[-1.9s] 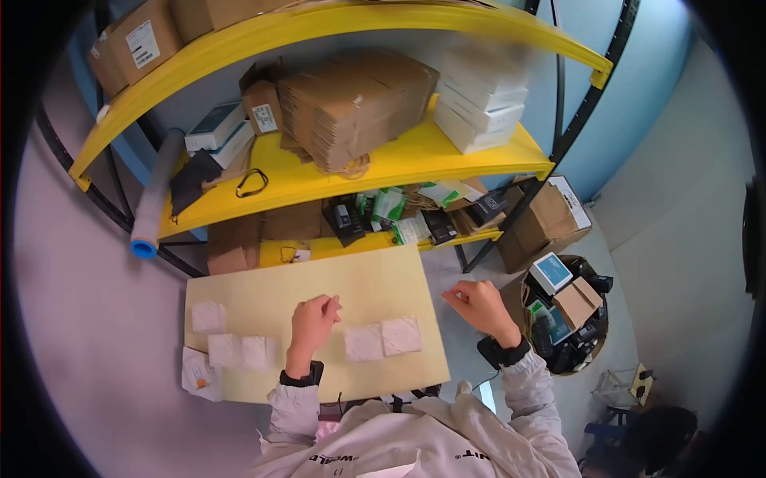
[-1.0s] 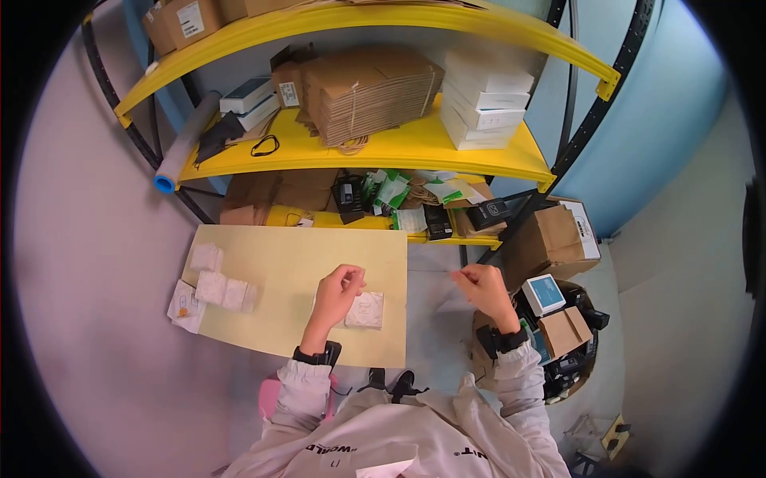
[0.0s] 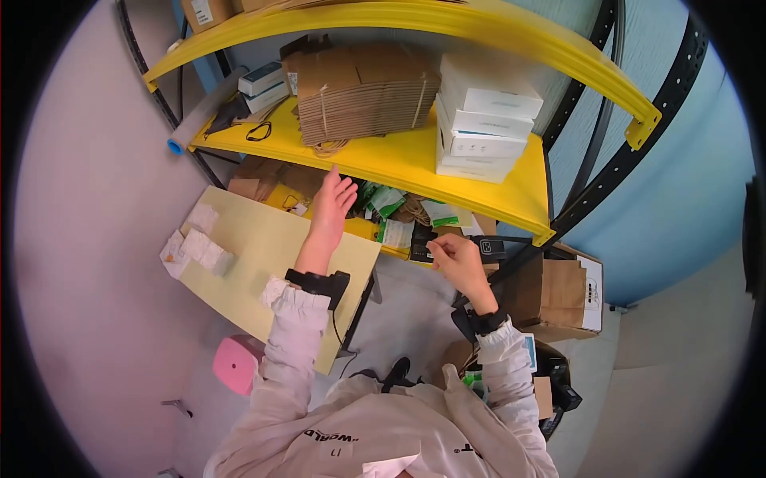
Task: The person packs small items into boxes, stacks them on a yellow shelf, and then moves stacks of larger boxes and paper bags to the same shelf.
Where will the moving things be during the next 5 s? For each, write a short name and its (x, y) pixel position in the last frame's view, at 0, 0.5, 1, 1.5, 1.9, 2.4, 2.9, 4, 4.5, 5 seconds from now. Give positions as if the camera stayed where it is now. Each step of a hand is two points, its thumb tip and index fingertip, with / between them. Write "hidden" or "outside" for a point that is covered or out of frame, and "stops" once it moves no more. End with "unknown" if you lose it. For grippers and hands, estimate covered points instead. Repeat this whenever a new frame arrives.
bundle of flattened brown cardboard: (364, 93) (366, 92) (370, 93) (366, 95) (345, 97) (334, 99) (324, 96) (317, 98) stops
left hand: (333, 168)/(340, 176) (321, 111)/(329, 128) (310, 94)/(316, 107) (305, 93)/(303, 116) (285, 82)/(267, 110) (268, 89)/(262, 109) (276, 91)/(271, 107) (283, 115)/(274, 120) (412, 151)/(402, 139) (460, 150)/(447, 139)
right hand: (430, 245)/(432, 248) (408, 192)/(419, 173) (407, 128)/(429, 118) (409, 123)/(421, 114) (385, 132)/(397, 122) (357, 138)/(375, 124) (349, 136)/(362, 120) (375, 141)/(375, 129) (489, 154)/(479, 151) (527, 151)/(517, 149)

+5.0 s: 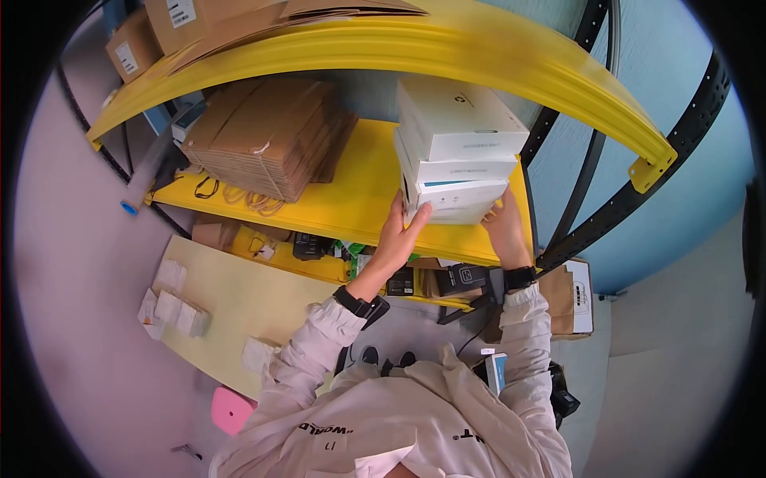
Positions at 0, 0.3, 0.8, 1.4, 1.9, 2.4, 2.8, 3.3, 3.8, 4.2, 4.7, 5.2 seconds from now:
stack of large white boxes: (457, 153) (428, 148) (368, 141) (366, 135) (371, 142) stops
left hand: (426, 206)/(409, 186) (389, 189)/(380, 182) (332, 172)/(330, 176) (338, 171)/(338, 176) (350, 190)/(355, 187) (315, 253)/(326, 247) (288, 322)/(295, 316) (264, 337)/(268, 331) (270, 364)/(272, 360) (282, 387)/(283, 381) (271, 388)/(275, 385) (272, 370)/(281, 373)
right hand: (507, 188)/(494, 182) (470, 185)/(456, 178) (409, 171)/(405, 165) (404, 169)/(407, 165) (410, 179)/(412, 171) (412, 222)/(400, 222) (364, 274)/(356, 281) (332, 316)/(325, 320) (334, 353)/(329, 356) (337, 383)/(332, 384) (320, 394)/(318, 394) (309, 380)/(312, 378)

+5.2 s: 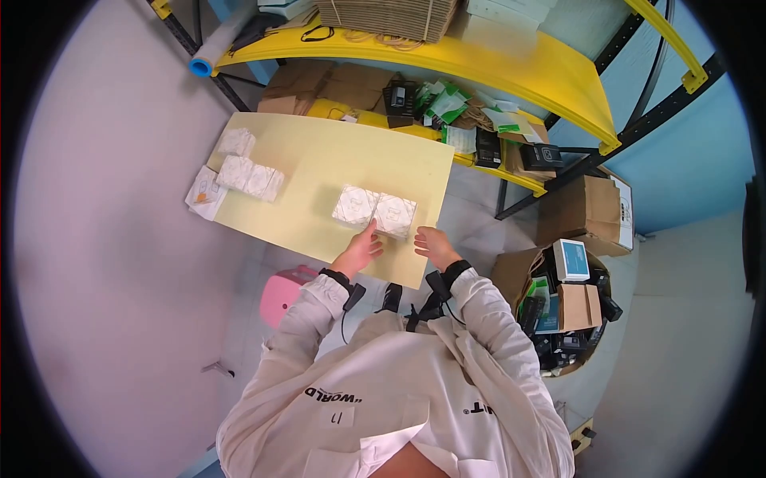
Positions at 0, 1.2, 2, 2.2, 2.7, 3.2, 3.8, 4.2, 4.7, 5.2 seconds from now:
small white patterned box: (394, 215) (406, 206) (486, 149) (521, 138) (599, 116) (598, 114) (603, 110) stops
left hand: (373, 221)/(374, 232) (388, 213)/(395, 221) (456, 161)/(457, 168) (481, 157)/(485, 165) (447, 178)/(449, 180) (427, 185)/(428, 186) (422, 185)/(422, 185) (422, 185)/(423, 186) (416, 187)/(417, 188) (405, 197)/(405, 198)
right hand: (419, 227)/(416, 230) (423, 218)/(419, 220) (502, 173)/(492, 171) (540, 161)/(532, 158) (613, 128)/(609, 126) (614, 124)/(608, 129) (604, 131)/(611, 108) (600, 126)/(604, 109) (604, 122)/(604, 105) (605, 121)/(606, 104)

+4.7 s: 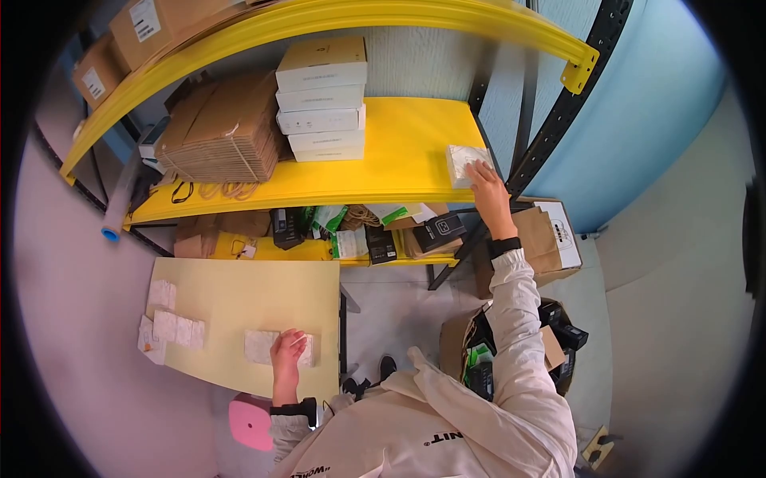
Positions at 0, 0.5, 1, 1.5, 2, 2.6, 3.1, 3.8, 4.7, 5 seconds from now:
small white patterned box: (305, 350) (305, 350) (305, 350) (305, 350) (298, 343) (312, 339) (340, 303) (474, 190) (475, 152) (473, 153)
left hand: (289, 334)/(294, 331) (284, 343)/(288, 340) (284, 361)/(281, 358) (294, 363)/(286, 356) (295, 365)/(294, 357) (298, 353)/(306, 350) (323, 327)/(328, 318) (346, 311)/(353, 303) (294, 328)/(299, 326) (299, 328)/(304, 326)
right hand: (476, 185)/(469, 166) (476, 185)/(471, 164) (441, 216)/(439, 195) (322, 354)/(313, 323) (312, 361)/(294, 325) (324, 364)/(312, 320) (362, 327)/(372, 300) (503, 202)/(494, 196) (499, 155)/(494, 156) (497, 155)/(496, 159)

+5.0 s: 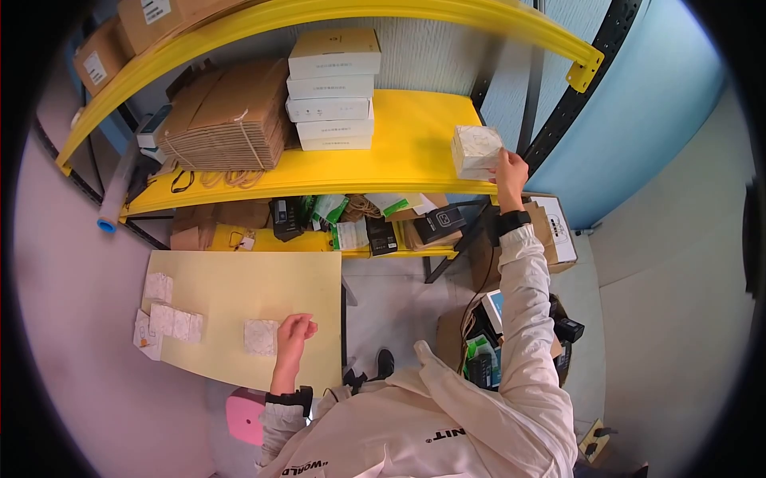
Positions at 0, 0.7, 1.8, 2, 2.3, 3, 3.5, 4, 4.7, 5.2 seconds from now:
small white patterned box: (261, 336) (262, 333) (299, 273) (332, 267) (394, 244) (494, 158) (496, 140) (492, 136) stops
left hand: (305, 318)/(309, 317) (282, 348)/(239, 339) (313, 299)/(276, 262) (346, 297)/(304, 253) (392, 272)/(358, 231) (472, 179)/(464, 157) (473, 169)/(471, 137) (474, 168)/(468, 135) (477, 177)/(461, 149) (479, 176)/(461, 145)
right hand: (502, 148)/(500, 152) (501, 157)/(509, 161) (311, 317)/(315, 274) (337, 306)/(352, 267) (398, 278)/(425, 237) (504, 182)/(520, 159) (508, 157)/(518, 140) (502, 157)/(512, 141) (502, 160)/(500, 148) (504, 160)/(501, 148)

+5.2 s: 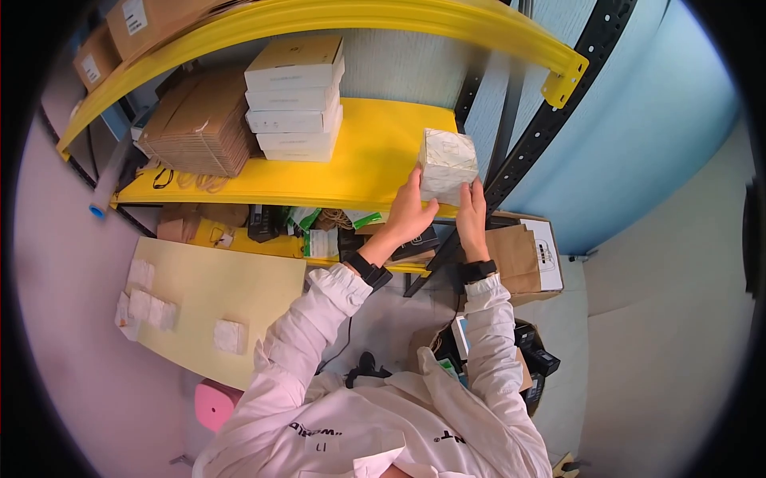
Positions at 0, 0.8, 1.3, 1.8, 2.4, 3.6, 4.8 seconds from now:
small white patterned box: (230, 337) (230, 337) (230, 337) (234, 334) (235, 332) (246, 296) (454, 143)
left hand: (435, 200)/(420, 164) (435, 205)/(417, 172) (348, 250)/(346, 229) (221, 326)/(208, 315) (222, 344)/(220, 338) (226, 309)/(220, 299) (436, 169)/(421, 142)
right hand: (466, 184)/(467, 169) (464, 189)/(467, 176) (392, 242)/(410, 216) (266, 318)/(268, 305) (227, 350)/(223, 337) (254, 318)/(252, 302) (485, 175)/(488, 154)

